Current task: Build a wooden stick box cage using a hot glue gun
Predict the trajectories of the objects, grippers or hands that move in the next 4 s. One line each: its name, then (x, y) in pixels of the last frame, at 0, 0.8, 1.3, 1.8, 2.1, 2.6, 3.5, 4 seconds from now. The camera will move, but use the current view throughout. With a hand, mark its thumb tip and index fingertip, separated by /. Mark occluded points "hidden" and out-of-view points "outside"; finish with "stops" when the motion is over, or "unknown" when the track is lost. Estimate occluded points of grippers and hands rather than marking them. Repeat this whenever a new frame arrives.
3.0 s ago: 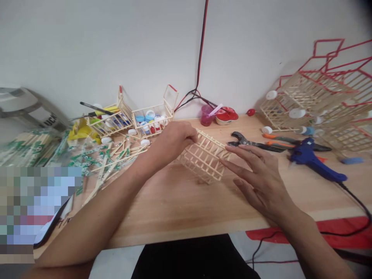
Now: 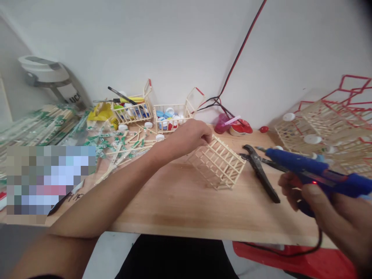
thin wooden stick: (228, 149) (221, 145) stops

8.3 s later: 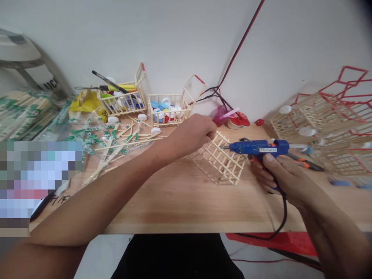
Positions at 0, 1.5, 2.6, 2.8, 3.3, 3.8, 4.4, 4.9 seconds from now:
blue hot glue gun: (262, 149) (271, 155) (271, 156) (274, 155) (268, 157) (299, 160) (325, 174) (337, 179)
left hand: (204, 136)/(208, 143) (204, 137)/(207, 144) (204, 137)/(208, 144) (204, 137)/(208, 143) (204, 137)/(208, 144) (205, 131)/(210, 137) (221, 121)/(224, 128) (194, 130)/(196, 129)
right hand: (262, 155)/(268, 177) (272, 160)/(273, 181) (273, 160)/(276, 182) (277, 160)/(279, 182) (271, 161)/(277, 184) (308, 167)/(294, 188) (311, 179)/(312, 175) unknown

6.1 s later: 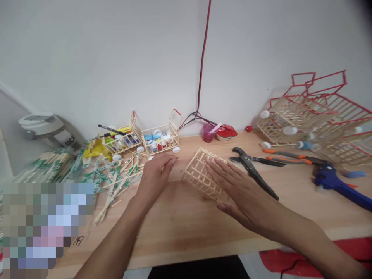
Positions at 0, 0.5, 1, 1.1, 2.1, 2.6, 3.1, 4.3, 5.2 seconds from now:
left hand: (175, 160)/(178, 161) (175, 159)/(179, 161) (189, 167)/(193, 156) (197, 172)/(200, 158) (174, 154)/(175, 141) (134, 139)/(133, 145) (139, 139)/(141, 162) (161, 155)/(163, 161) (132, 182)/(140, 175)
right hand: (215, 202)/(212, 168) (220, 196)/(212, 162) (235, 201)/(225, 171) (234, 201)/(225, 172) (241, 200)/(234, 168) (277, 176)/(281, 180) (251, 157)/(243, 157) (225, 147)/(214, 158) (240, 142)/(239, 153)

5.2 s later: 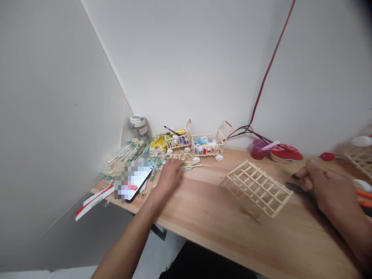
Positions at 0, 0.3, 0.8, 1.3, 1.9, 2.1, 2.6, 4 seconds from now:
left hand: (181, 169)/(187, 166) (170, 148)/(177, 145) (201, 144)/(208, 147) (200, 148)/(209, 148) (202, 146)/(201, 146) (205, 139)/(203, 140) (203, 147)/(204, 146) (213, 141)/(217, 141)

